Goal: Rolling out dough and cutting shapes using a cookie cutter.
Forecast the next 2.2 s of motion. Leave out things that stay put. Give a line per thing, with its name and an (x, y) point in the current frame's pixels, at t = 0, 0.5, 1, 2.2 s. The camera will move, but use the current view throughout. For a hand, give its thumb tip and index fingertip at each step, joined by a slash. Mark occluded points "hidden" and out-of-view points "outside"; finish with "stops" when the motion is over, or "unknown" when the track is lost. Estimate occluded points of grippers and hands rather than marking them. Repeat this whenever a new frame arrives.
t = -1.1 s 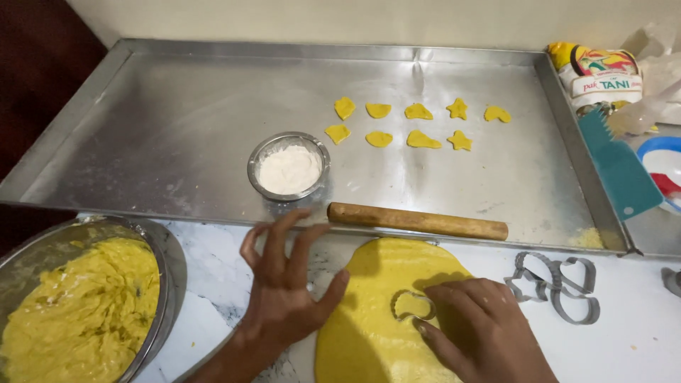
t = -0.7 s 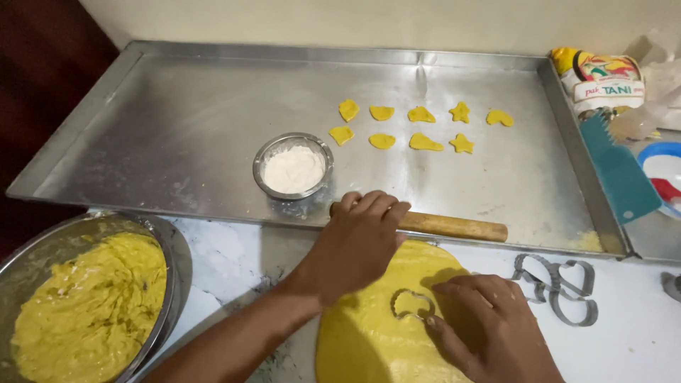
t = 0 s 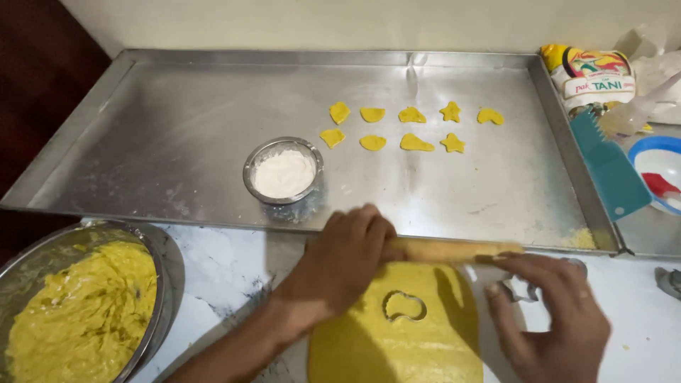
wooden rolling pin: (417, 250) (400, 301) (403, 290) (405, 266)
left hand: (387, 257)/(386, 239) (388, 311)/(379, 290) (399, 276)/(385, 245) (388, 275)/(377, 253)
right hand: (487, 294)/(496, 270) (480, 287)/(491, 263) (416, 262)/(419, 219) (457, 292)/(454, 255)

